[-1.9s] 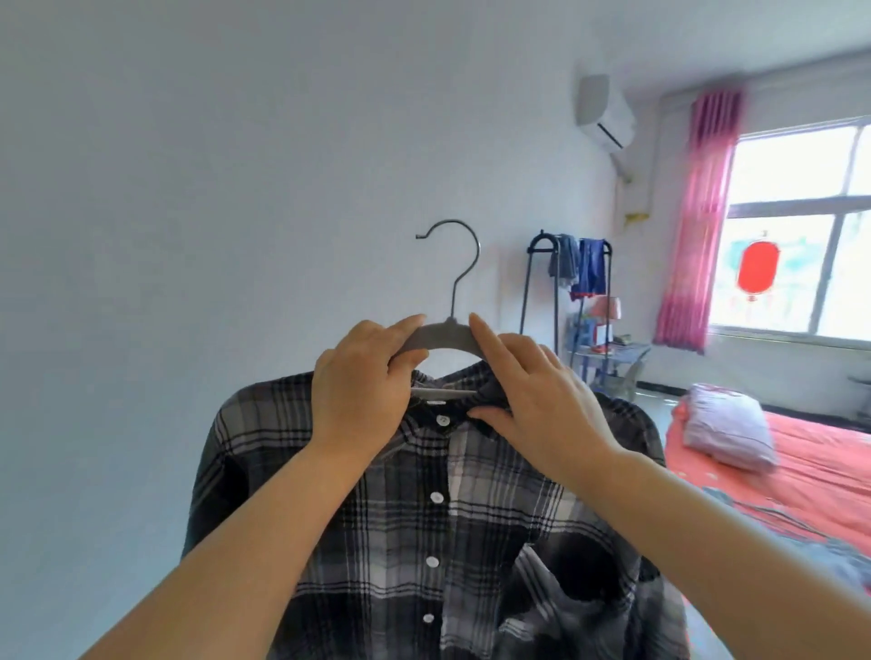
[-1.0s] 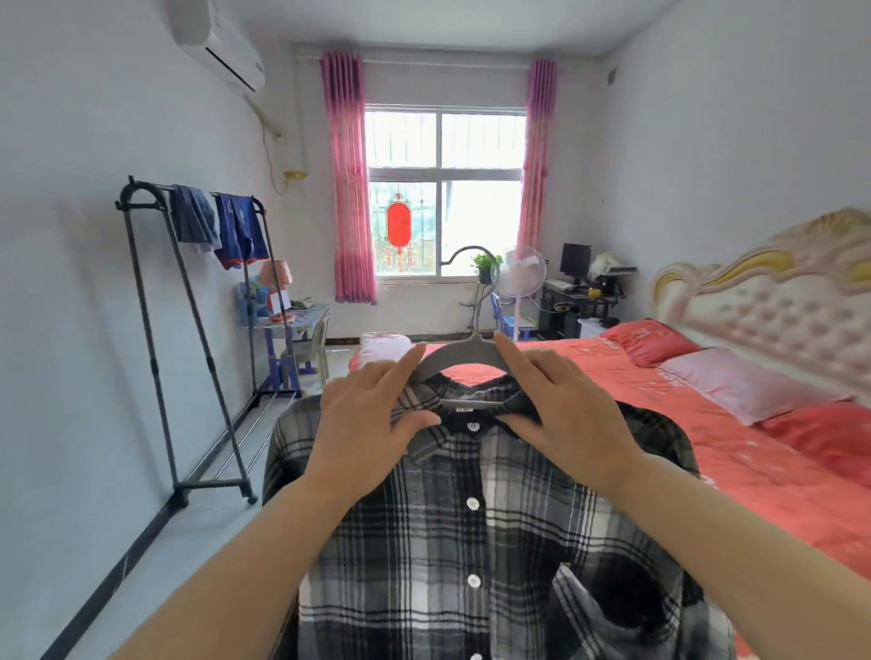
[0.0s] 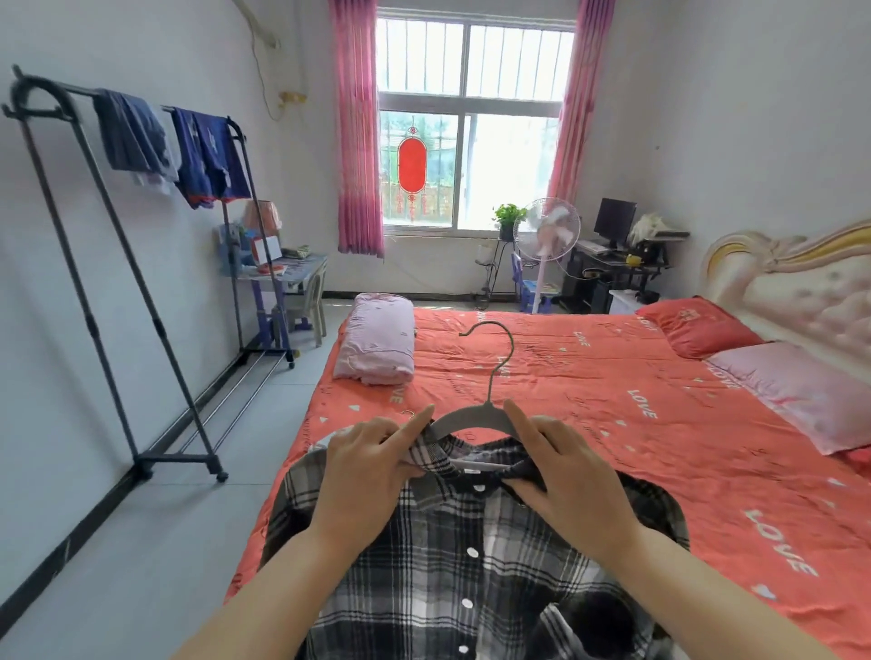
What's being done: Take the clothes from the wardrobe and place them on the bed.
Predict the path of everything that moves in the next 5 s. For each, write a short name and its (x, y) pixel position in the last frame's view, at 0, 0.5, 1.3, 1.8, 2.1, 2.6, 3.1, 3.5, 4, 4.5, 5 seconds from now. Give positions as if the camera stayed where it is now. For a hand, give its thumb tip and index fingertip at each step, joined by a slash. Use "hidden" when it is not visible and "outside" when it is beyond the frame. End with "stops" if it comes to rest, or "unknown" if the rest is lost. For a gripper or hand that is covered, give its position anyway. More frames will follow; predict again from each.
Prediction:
black and white plaid shirt on hanger: (470, 572) (443, 489) (402, 457) (405, 495) (406, 485) (336, 493) hidden hidden hidden hidden hidden
left hand: (415, 479)/(429, 406) (399, 411)/(405, 361) (369, 416)/(364, 376) (377, 426)/(369, 401) (372, 416)/(364, 392) (240, 437)/(219, 409) outside unknown
right hand: (505, 487)/(511, 396) (468, 425)/(470, 356) (417, 406)/(413, 358) (424, 453)/(425, 435) (407, 436)/(405, 419) (292, 428)/(275, 399) outside unknown

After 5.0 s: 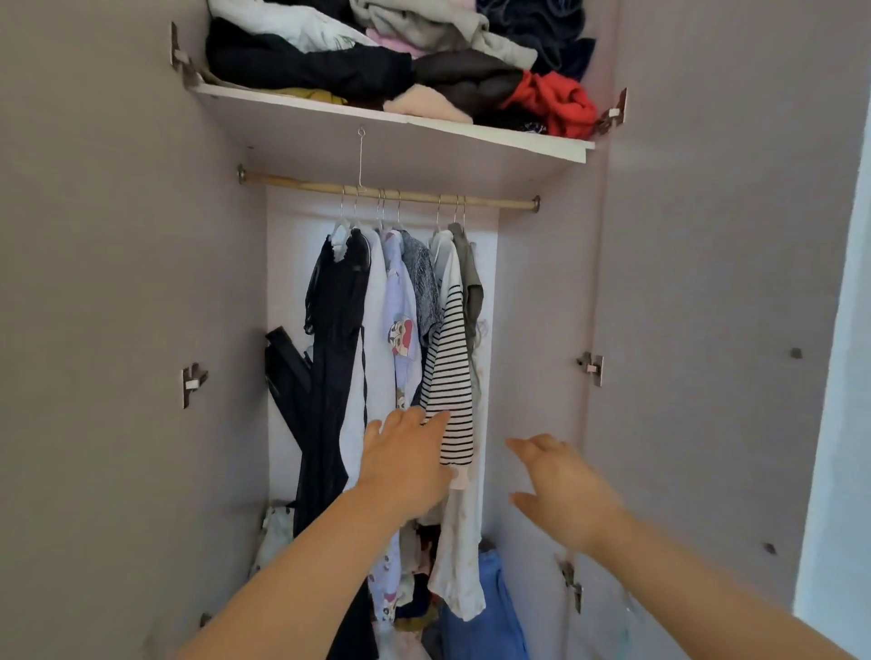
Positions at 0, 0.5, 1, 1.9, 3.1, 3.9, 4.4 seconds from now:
cream floral sleeveless dress on hanger: (460, 544) (460, 544) (460, 544) hidden (529, 329) (574, 392) (587, 435)
left hand: (458, 450)/(448, 393) (468, 328)/(457, 296) (470, 256)/(466, 232) (476, 238)/(475, 225) (463, 245)/(474, 231) (512, 265)/(514, 248) (561, 292)/(538, 250)
right hand: (505, 484)/(499, 424) (496, 346)/(491, 319) (494, 262)/(491, 243) (466, 233)/(470, 220) (518, 222)/(509, 214) (555, 264)/(546, 251) (578, 271)/(567, 252)

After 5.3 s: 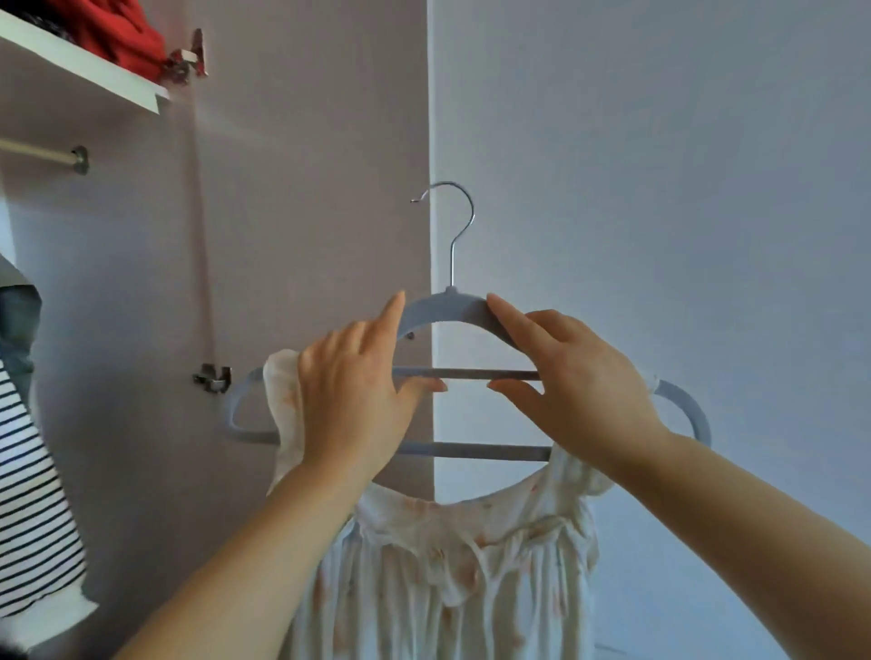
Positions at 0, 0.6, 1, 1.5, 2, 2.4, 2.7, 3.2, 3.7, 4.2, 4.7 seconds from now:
left hand: (434, 386)/(389, 302) outside unknown

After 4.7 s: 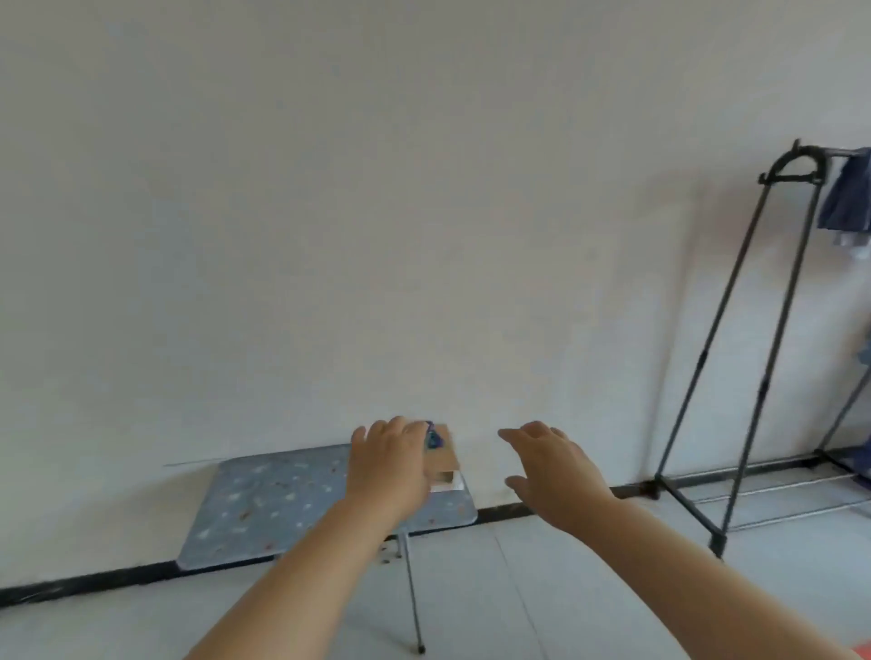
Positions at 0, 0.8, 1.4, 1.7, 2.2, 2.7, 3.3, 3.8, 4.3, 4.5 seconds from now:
left hand: (433, 454)/(431, 417) outside outside unknown
right hand: (505, 464)/(496, 417) outside outside outside unknown

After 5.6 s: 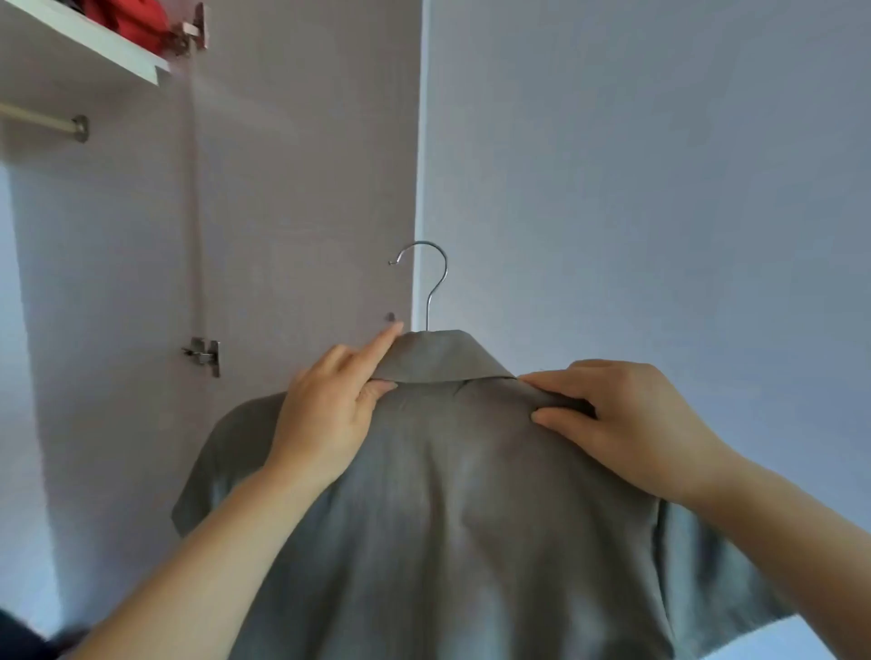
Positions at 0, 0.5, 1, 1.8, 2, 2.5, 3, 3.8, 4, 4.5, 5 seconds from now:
olive green collared shirt on hanger: (456, 524) outside hidden hidden hidden hidden hidden hidden hidden hidden hidden
left hand: (394, 374)/(396, 315) outside unknown
right hand: (533, 410)/(507, 400) outside unknown

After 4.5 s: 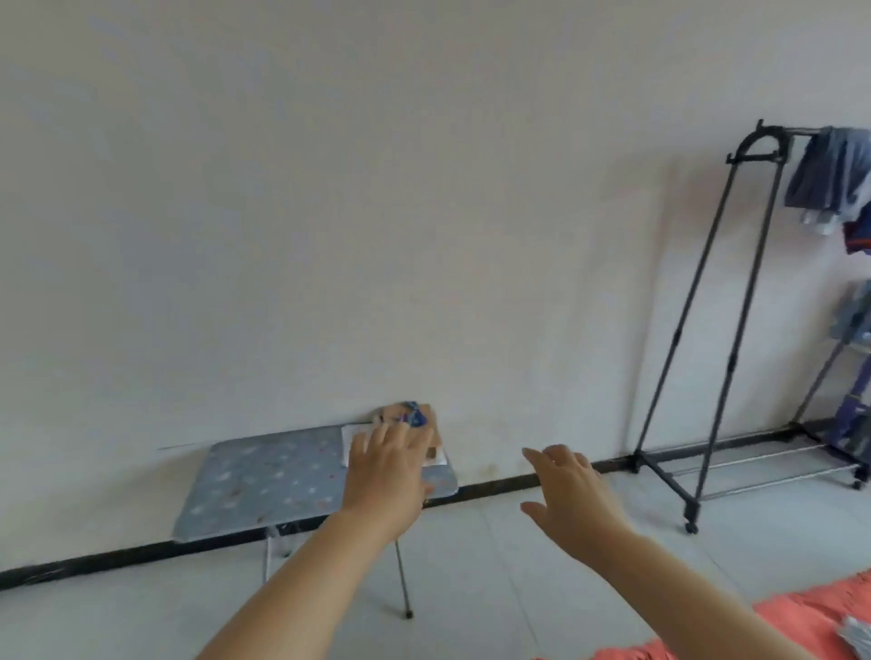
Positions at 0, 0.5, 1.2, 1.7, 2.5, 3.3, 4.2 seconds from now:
left hand: (435, 468)/(432, 410) outside outside unknown
right hand: (514, 491)/(519, 436) outside outside outside unknown

